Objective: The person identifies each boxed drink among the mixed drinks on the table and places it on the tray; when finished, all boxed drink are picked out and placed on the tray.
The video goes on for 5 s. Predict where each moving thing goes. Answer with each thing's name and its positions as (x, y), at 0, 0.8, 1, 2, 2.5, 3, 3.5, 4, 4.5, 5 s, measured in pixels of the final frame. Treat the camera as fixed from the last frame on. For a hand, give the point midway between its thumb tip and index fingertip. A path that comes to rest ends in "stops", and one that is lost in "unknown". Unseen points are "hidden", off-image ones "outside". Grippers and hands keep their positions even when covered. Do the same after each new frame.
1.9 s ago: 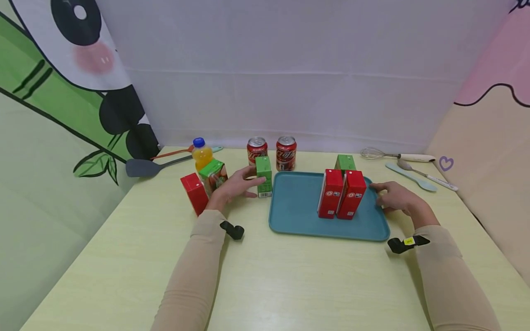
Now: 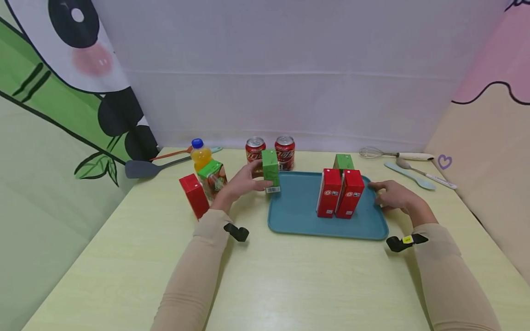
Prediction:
green drink carton: (271, 171) (288, 179) (288, 179) (302, 177) (311, 172) (316, 171) (322, 170) stops
left hand: (264, 172) (277, 181) (275, 181) (291, 180) (298, 175) (303, 176) (309, 175) (311, 176) (310, 176) (302, 176)

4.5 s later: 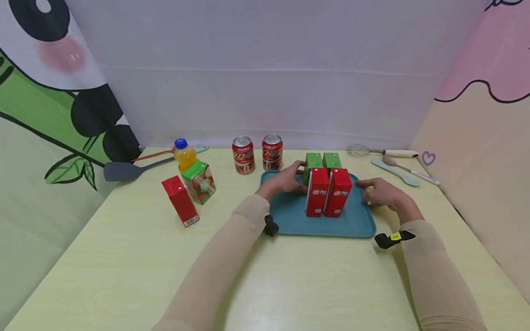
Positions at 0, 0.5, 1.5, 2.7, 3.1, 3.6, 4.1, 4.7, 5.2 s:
red drink carton: (181, 201) (181, 201) (187, 210) (226, 194) (239, 183) (275, 180) (292, 186) (293, 191) (294, 192)
left hand: (299, 175) (290, 175) (208, 176) (217, 182) (233, 171) (265, 162) (282, 165) (286, 172) (287, 174)

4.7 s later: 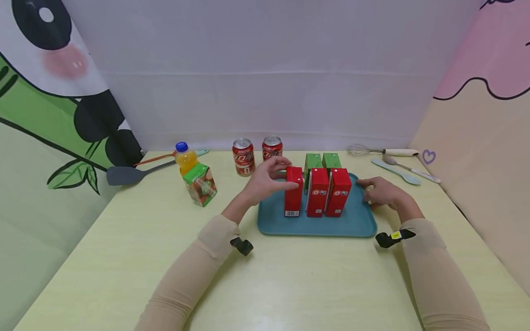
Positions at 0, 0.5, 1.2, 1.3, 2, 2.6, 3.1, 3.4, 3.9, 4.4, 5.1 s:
green fruit-print juice carton: (200, 185) (200, 185) (200, 185) (200, 185) (200, 185) (200, 185) (200, 185) (200, 185) (200, 185) (197, 185) (210, 191)
left hand: (286, 172) (287, 175) (283, 197) (283, 197) (285, 198) (285, 197) (271, 183) (251, 170) (191, 167) (187, 180) (206, 186)

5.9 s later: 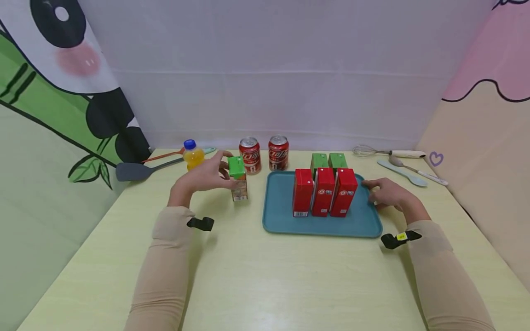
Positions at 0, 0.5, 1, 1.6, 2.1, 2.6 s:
green fruit-print juice carton: (238, 178) (267, 173) (282, 180) (282, 182) (289, 177) (299, 167)
left hand: (229, 172) (258, 166) (272, 174) (270, 179) (278, 176) (287, 173)

